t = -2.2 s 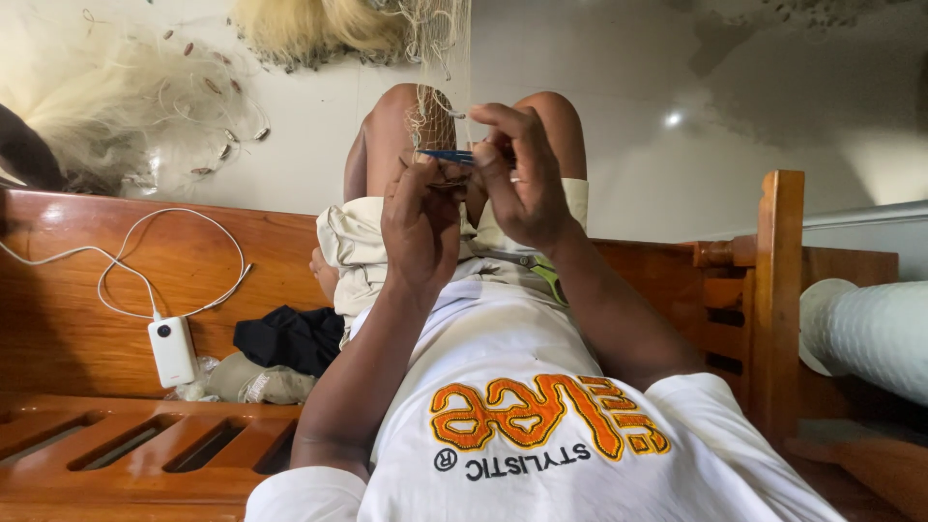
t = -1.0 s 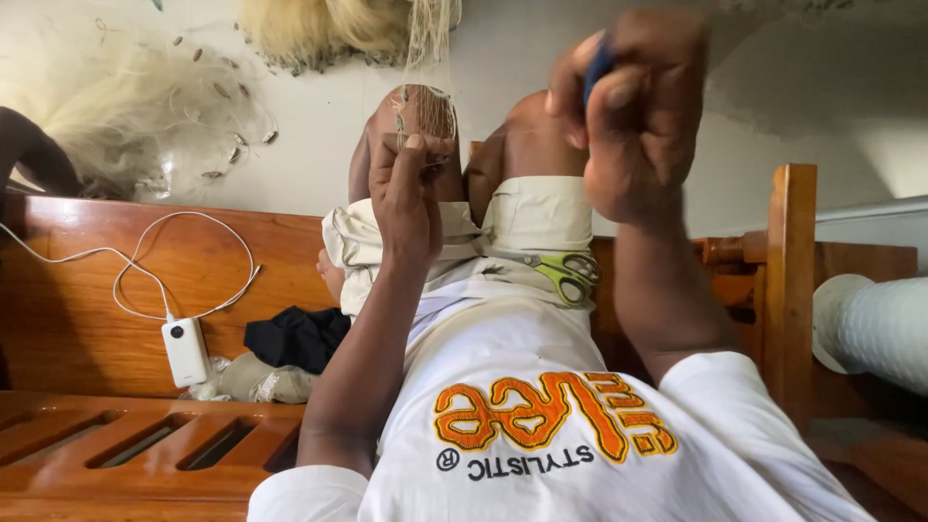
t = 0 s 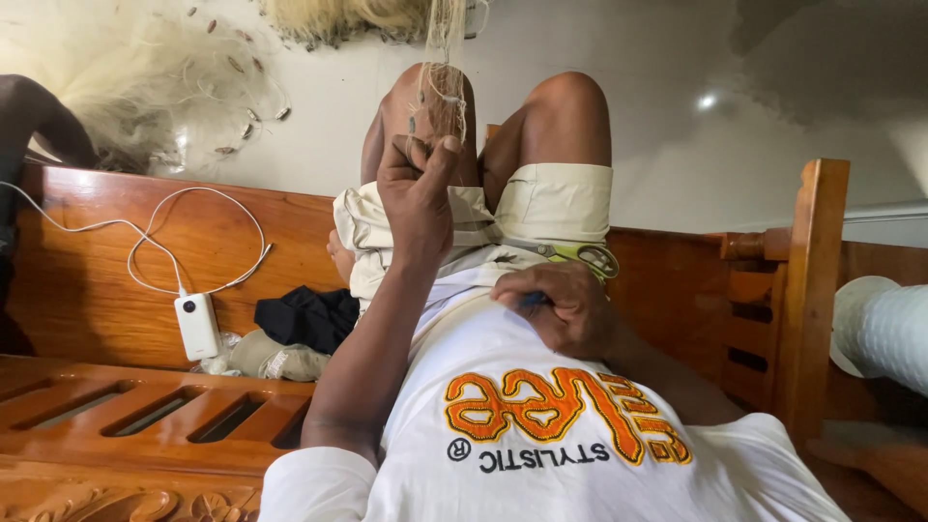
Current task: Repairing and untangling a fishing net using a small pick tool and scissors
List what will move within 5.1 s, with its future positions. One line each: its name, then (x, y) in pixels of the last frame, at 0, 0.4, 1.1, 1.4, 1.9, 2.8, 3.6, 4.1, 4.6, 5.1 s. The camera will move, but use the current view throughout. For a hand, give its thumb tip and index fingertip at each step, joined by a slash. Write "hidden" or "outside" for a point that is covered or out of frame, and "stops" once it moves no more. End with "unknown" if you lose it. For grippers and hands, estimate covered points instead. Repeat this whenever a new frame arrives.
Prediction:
blue netting needle: (532, 300) (550, 257) (538, 154) (486, 126) (474, 128) (617, 269) (508, 245) (455, 112) (433, 147) (521, 113)
white fishing net with sinkers: (441, 84) (436, 66) (437, 59) (442, 59) (437, 59) (438, 56) (438, 58) (433, 55) (449, 43) (435, 75)
left hand: (450, 138)/(426, 164) (421, 131)/(409, 150) (381, 134)/(401, 143) (388, 136)/(414, 139) (387, 145)/(411, 150) (428, 145)/(455, 146) (442, 138)/(412, 140) (405, 122)/(402, 90) (435, 141)/(437, 141) (455, 175)/(416, 173)
right hand: (502, 295)/(488, 291) (521, 254)/(509, 249) (556, 140)/(536, 111) (493, 114)/(501, 94) (475, 120)/(487, 108) (576, 282)/(563, 250) (495, 280)/(485, 237) (460, 104)/(470, 91) (450, 156)/(418, 118) (506, 156)/(517, 122)

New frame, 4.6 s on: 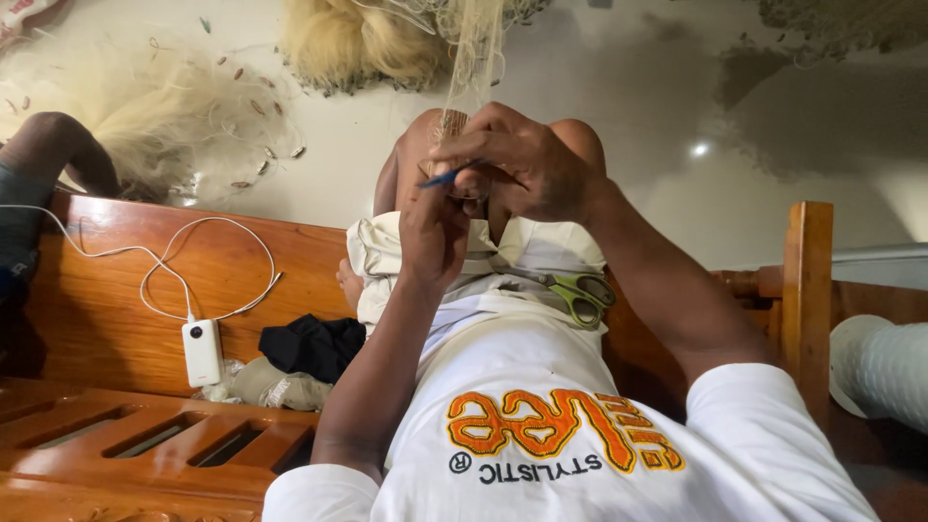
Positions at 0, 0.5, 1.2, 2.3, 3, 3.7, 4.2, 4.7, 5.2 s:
blue netting needle: (450, 175) (526, 149) (491, 90) (547, 234) (506, 213) (495, 185) (470, 185) (653, 83) (562, 200)
white fishing net with sinkers: (464, 90) (450, 117) (457, 144) (471, 109) (462, 110) (464, 111) (476, 103) (470, 106) (467, 111)
left hand: (449, 172)/(451, 173) (465, 202)/(431, 201) (473, 193)/(440, 193) (467, 173)/(468, 159) (447, 173)/(446, 185) (445, 176)/(449, 191) (457, 185)/(464, 194) (457, 165)/(460, 181) (449, 168)/(454, 179)
right hand: (464, 183)/(438, 151) (512, 185)/(523, 157) (466, 111)/(449, 121) (515, 253)/(498, 221) (525, 212)/(523, 205) (503, 173)/(511, 178) (481, 190)/(468, 160) (650, 108)/(673, 68) (556, 199)/(549, 197)

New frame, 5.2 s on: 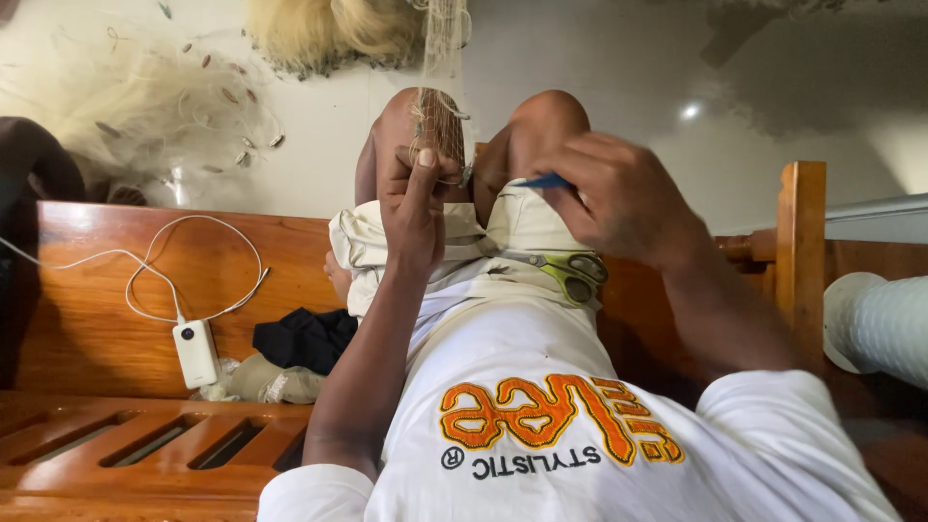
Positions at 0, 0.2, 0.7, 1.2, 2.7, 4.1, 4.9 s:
blue netting needle: (545, 181) (591, 225) (540, 307) (510, 306) (636, 234) (594, 253) (584, 256)
green-handled scissors: (560, 268) (560, 268) (560, 268) (560, 268) (560, 268) (560, 268) (572, 245)
white fishing net with sinkers: (439, 90) (441, 91) (442, 99) (429, 97) (447, 93) (481, 99) (491, 92)
left hand: (425, 153)/(432, 164) (425, 158)/(429, 171) (454, 161)/(435, 182) (465, 191)/(429, 187) (432, 160)/(451, 164) (528, 178)/(487, 200) (540, 180)/(491, 195)
right hand: (538, 180)/(531, 178) (554, 224)/(548, 222) (499, 303)/(486, 307) (499, 350)/(476, 284) (646, 254)/(627, 236) (586, 263)/(585, 250) (586, 271)/(575, 241)

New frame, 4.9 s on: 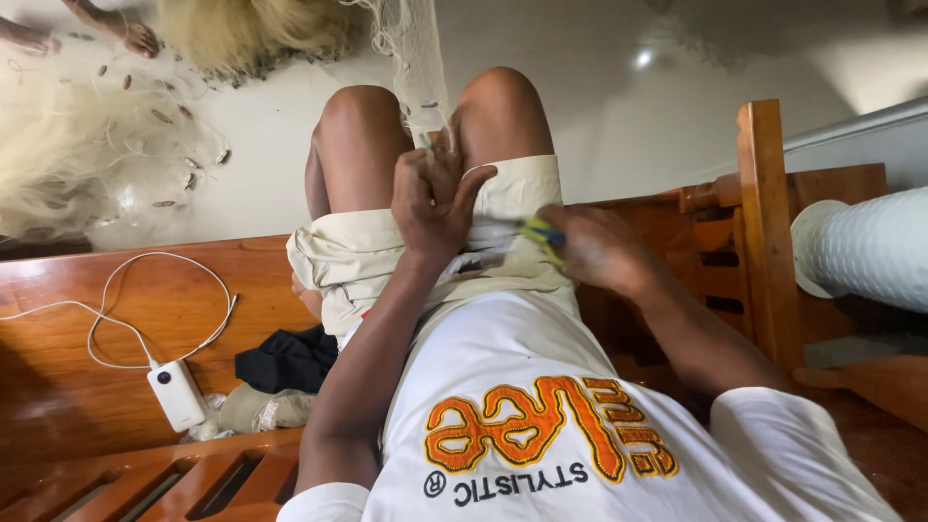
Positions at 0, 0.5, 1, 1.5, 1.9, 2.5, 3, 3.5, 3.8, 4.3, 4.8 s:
blue netting needle: (551, 236) (566, 213) (546, 215) (550, 214) (546, 132) (556, 114) (560, 99) (538, 251) (533, 249) (507, 156) (543, 132)
green-handled scissors: (534, 233) (530, 192) (509, 196) (511, 193) (535, 89) (565, 68) (568, 59) (520, 260) (517, 260) (523, 269) (523, 269)
white fishing net with sinkers: (420, 84) (401, 100) (403, 99) (403, 97) (421, 69) (410, 33) (403, 22) (375, 34) (370, 34) (388, 38) (420, 46)
left hand: (490, 170)/(441, 194) (477, 217)/(411, 204) (488, 233)/(420, 214) (484, 221)/(422, 212) (424, 165)/(422, 168) (374, 121)/(386, 116) (370, 123)/(384, 104) (358, 117)/(348, 86) (360, 132)/(346, 110) (431, 150)/(425, 144) (500, 194)/(466, 174)
right hand: (555, 252)/(540, 222) (544, 201)/(528, 159) (535, 197)/(514, 164) (530, 193)/(512, 165) (500, 129)/(501, 107) (498, 113)/(522, 79) (498, 107)/(526, 75) (547, 262)/(525, 238) (535, 263)/(521, 239) (500, 169)/(499, 154) (570, 119)/(573, 111)

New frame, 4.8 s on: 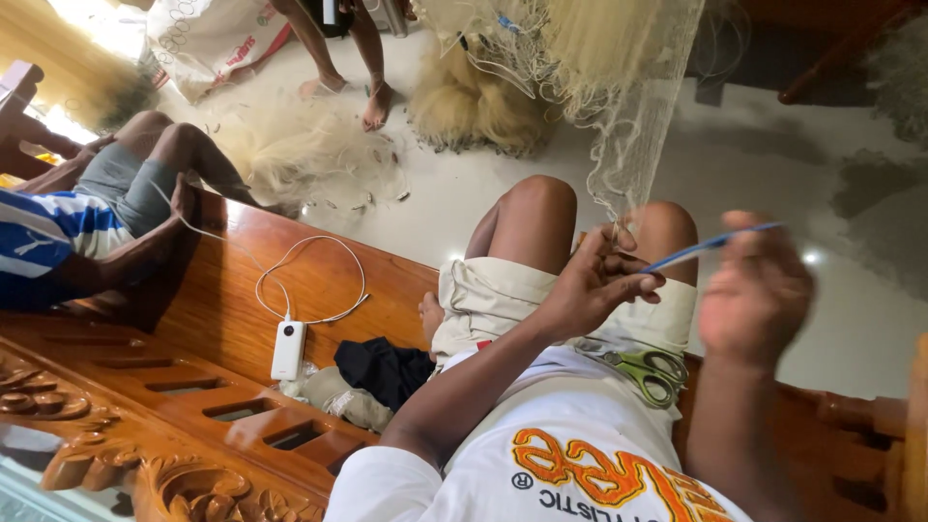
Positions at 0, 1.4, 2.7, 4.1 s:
blue netting needle: (708, 245) (906, 281) (924, 267) (695, 223)
white fishing net with sinkers: (632, 157) (598, 159) (585, 158) (597, 136)
left hand: (650, 280)/(626, 256) (608, 250)/(579, 226) (598, 248)/(569, 224) (539, 181)/(554, 193)
right hand: (735, 242)/(741, 237) (913, 284)/(874, 272) (892, 262)/(891, 259) (647, 214)/(651, 210)

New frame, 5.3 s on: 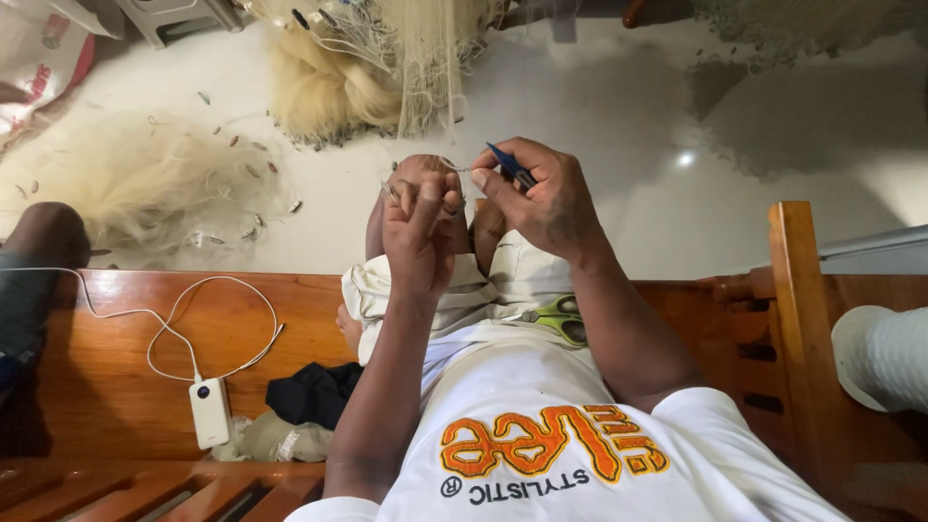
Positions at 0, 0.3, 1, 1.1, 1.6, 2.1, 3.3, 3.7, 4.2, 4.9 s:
blue netting needle: (512, 167) (505, 174) (505, 183) (504, 183) (505, 185) (489, 191) (486, 165) (489, 145) (511, 254) (545, 217)
white fishing net with sinkers: (432, 116) (432, 121) (438, 132) (438, 132) (433, 132) (439, 129) (456, 111) (466, 98) (469, 94) (475, 103)
left hand: (433, 189)/(420, 210) (448, 193)/(427, 208) (456, 199)/(435, 214) (456, 200)/(438, 208) (456, 195)/(445, 207) (449, 194)/(432, 205) (483, 173)/(458, 204) (492, 177)/(467, 216) (489, 168)/(475, 186) (487, 172)/(466, 188)
right hand: (478, 170)/(477, 166) (469, 178)/(469, 176) (476, 190)/(476, 192) (478, 190)/(477, 192) (475, 190)/(476, 196) (501, 182)/(486, 175) (506, 157)/(496, 151) (494, 158)/(482, 132) (517, 262)/(501, 239) (552, 186)/(528, 182)

